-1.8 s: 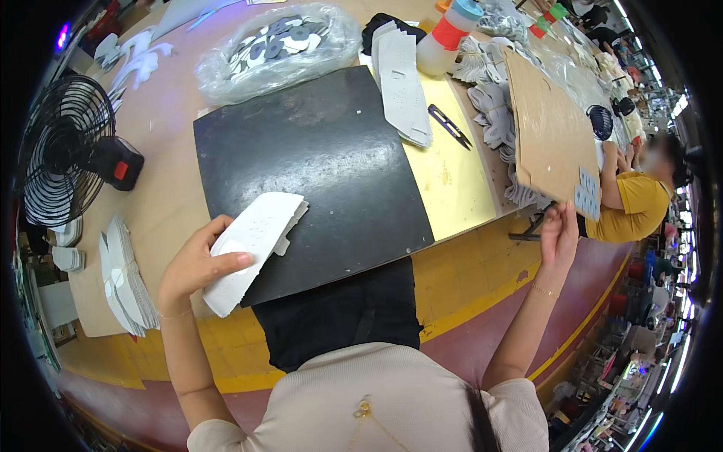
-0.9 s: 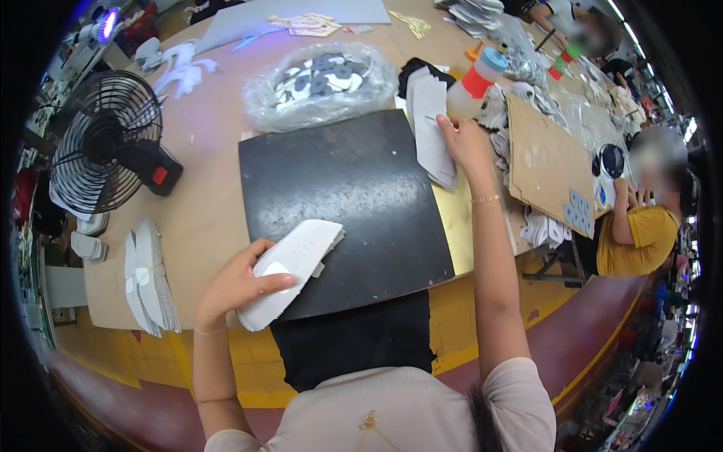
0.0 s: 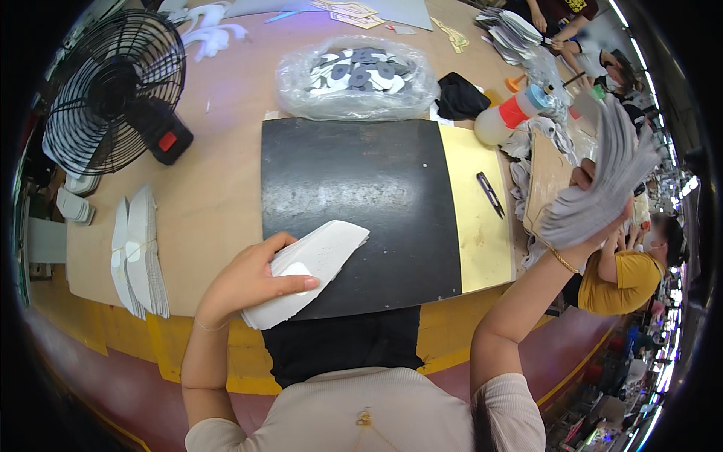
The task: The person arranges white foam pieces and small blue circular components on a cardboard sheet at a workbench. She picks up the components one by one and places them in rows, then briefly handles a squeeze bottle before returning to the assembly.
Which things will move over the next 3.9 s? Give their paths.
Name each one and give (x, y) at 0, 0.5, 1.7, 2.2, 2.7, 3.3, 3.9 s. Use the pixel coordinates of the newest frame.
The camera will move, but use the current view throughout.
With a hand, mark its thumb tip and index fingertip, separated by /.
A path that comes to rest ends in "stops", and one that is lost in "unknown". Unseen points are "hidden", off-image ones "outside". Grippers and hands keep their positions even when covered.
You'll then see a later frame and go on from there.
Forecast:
stack of white foam pieces: (307, 271) (308, 267) (306, 264) (306, 265) (303, 266) (329, 240) (340, 238)
stack of light grey notched pieces: (604, 175) (530, 170) (433, 168) stops
yellow rubber band: hidden (477, 239) (442, 226) (438, 221) (421, 284) (415, 287) (320, 234)
left hand: (316, 282)/(298, 253) (317, 280)/(296, 248) (319, 275)/(296, 243) (317, 276)/(296, 248) (314, 277)/(298, 245) (320, 271)/(306, 220) (321, 278)/(318, 239)
right hand: (631, 205)/(613, 149) (562, 172)/(527, 143) (462, 226)/(453, 220) (440, 228)/(447, 229) (437, 273)/(438, 278) (410, 289)/(426, 276) (326, 301)/(305, 243)

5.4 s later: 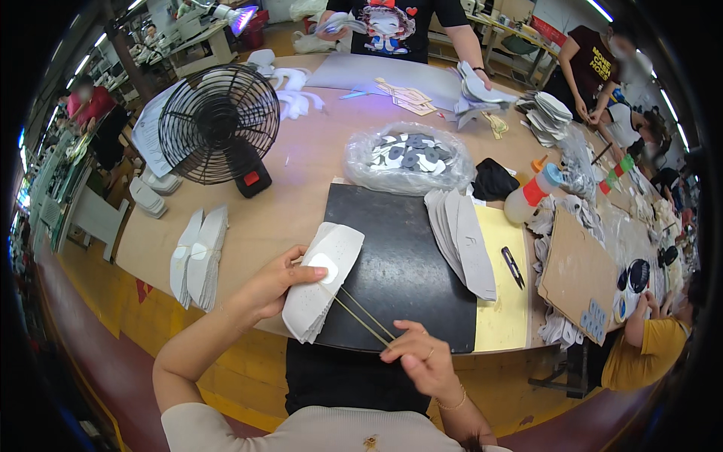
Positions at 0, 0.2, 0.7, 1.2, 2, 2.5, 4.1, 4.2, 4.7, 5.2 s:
stack of white foam pieces: (322, 280) (328, 269) (409, 279) (384, 279) (358, 315) (338, 307) (126, 281) (122, 244) (145, 219) (150, 214)
yellow rubber band: (361, 316) (384, 296) (398, 301) (411, 306) hidden hidden (111, 262) (109, 228) (135, 215) (134, 210)
left hand: (326, 269)/(323, 255) (331, 263)/(323, 239) (388, 292)/(381, 241) (360, 310)/(371, 263) (334, 334)/(361, 299) (337, 328)/(359, 272) (99, 257)/(112, 253) (97, 230)/(109, 225) (135, 221)/(141, 224) (150, 215)/(148, 225)
right hand: (400, 357)/(388, 353) (469, 310)/(451, 306) (452, 308)/(468, 251) (423, 301)/(431, 251) (357, 337)/(365, 268) (351, 326)/(355, 285) (369, 303)/(366, 298) (376, 301)/(375, 297) (379, 288)/(380, 287) (379, 289)/(382, 287)

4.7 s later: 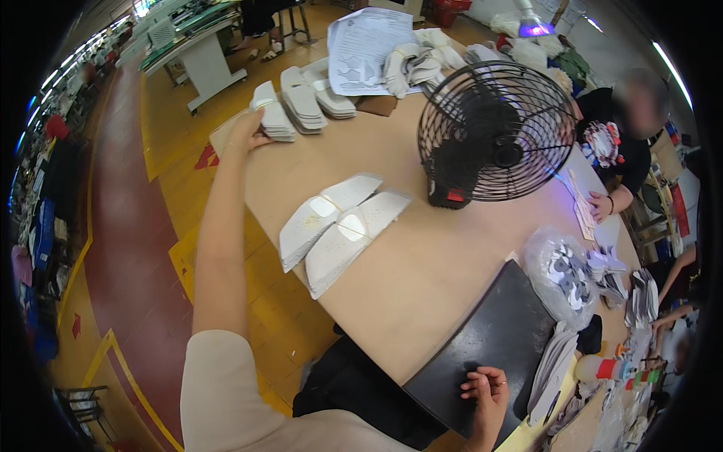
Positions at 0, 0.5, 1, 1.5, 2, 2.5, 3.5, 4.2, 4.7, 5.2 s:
stack of white foam pieces: (322, 212) (322, 212) (323, 213) (241, 120) (258, 119) (263, 122) stops
stack of white foam pieces: (352, 235) (352, 235) (352, 235) (352, 235) (352, 235) (352, 235) (225, 151) (230, 135) (252, 150) (252, 150)
left hand: (263, 108)/(267, 114) (295, 121)/(280, 126) (335, 207)/(312, 194) (222, 111)/(233, 110) (251, 119)/(252, 124) (344, 195)/(336, 205) (203, 139)/(213, 136) (218, 127)/(230, 134) (299, 177)/(300, 172) (514, 385)/(514, 369)
right hand: (483, 373)/(480, 370) (482, 374)/(480, 370) (482, 377)/(479, 372) (484, 373)/(480, 371) (483, 372)/(480, 371) (482, 374)/(479, 371) (478, 377)/(473, 375) (471, 377)/(468, 373) (557, 399)/(564, 393) (543, 382)/(548, 377)

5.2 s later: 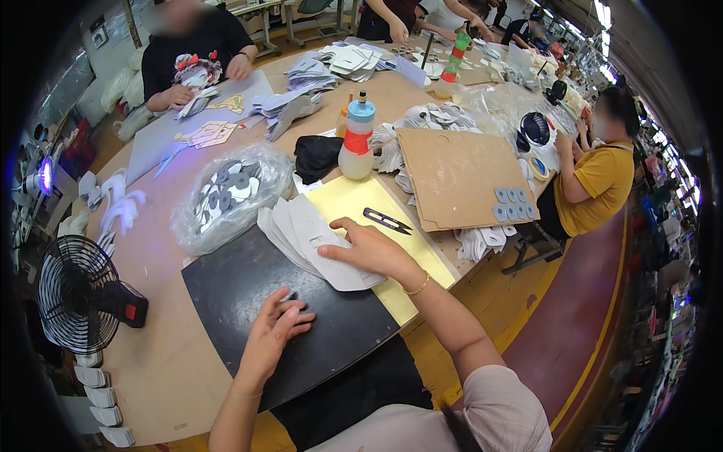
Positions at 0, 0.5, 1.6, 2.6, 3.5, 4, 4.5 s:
brown cardboard sheet: (465, 177) (465, 177) (467, 178) (373, 270) (363, 273) stops
stack of light grey notched pieces: (313, 241) (293, 280) (225, 266) (222, 272) stops
left hand: (291, 308)/(290, 289) (285, 301)/(275, 282) (190, 289)/(164, 267) unknown
right hand: (322, 252)/(340, 227) (304, 309)/(310, 271) (456, 216)/(441, 217) (382, 345)/(373, 357) (246, 175)/(247, 170) (249, 212)/(245, 187) (234, 220)/(234, 196)

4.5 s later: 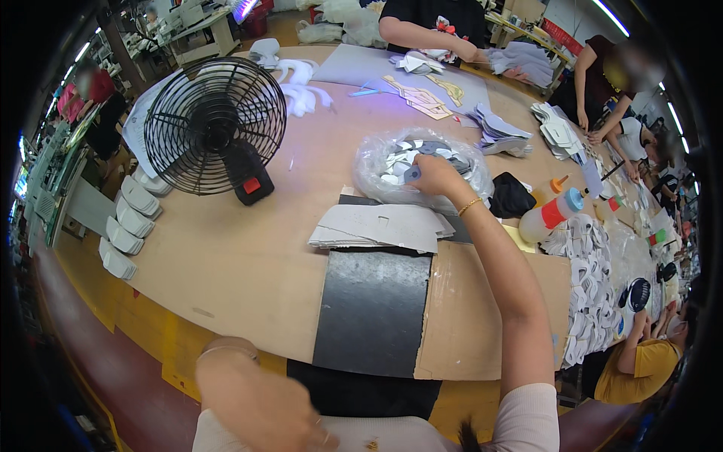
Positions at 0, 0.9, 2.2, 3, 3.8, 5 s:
handful of small blue and white pieces: hidden hidden (398, 162) (410, 138) (405, 163) (385, 200)
left hand: outside (361, 145)/(366, 143) (348, 170)/(345, 150) (402, 114)/(413, 120) (398, 147)/(405, 147) (399, 193)/(398, 175)
right hand: (403, 188)/(413, 168) (389, 180)/(391, 148) (392, 172)/(396, 157) (412, 122)/(408, 119) (416, 160)/(415, 145) (403, 188)/(416, 181)

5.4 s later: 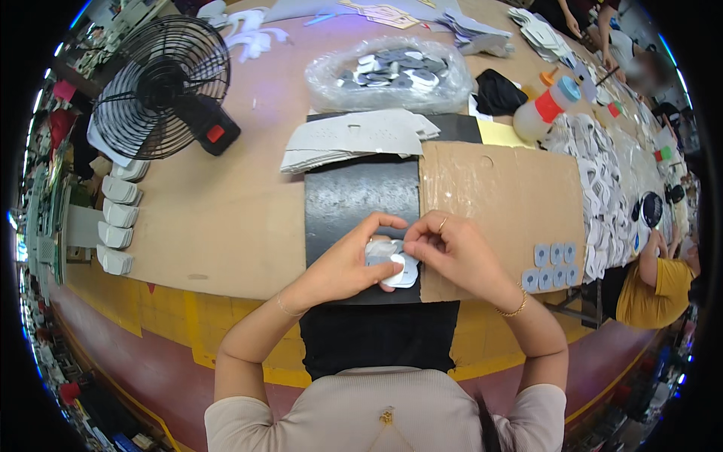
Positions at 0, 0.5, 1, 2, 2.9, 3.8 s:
handful of small blue and white pieces: (391, 262) (396, 257) (389, 243) (385, 230) stops
small blue rounded piece: hidden (446, 238) (446, 168) (434, 162) stops
small blue rounded piece: hidden hidden hidden (407, 231) (414, 239) (457, 167)
left hand: (399, 266)/(404, 226) (409, 265)/(414, 229) (402, 244)/(404, 219) (397, 234)/(394, 205) (394, 233)/(391, 202) (394, 228)/(388, 201)
right hand: (411, 249)/(411, 238) (456, 237)/(452, 232) (453, 161)/(452, 159) (439, 170)/(440, 163) (419, 233)/(426, 230) (462, 160)/(466, 159)

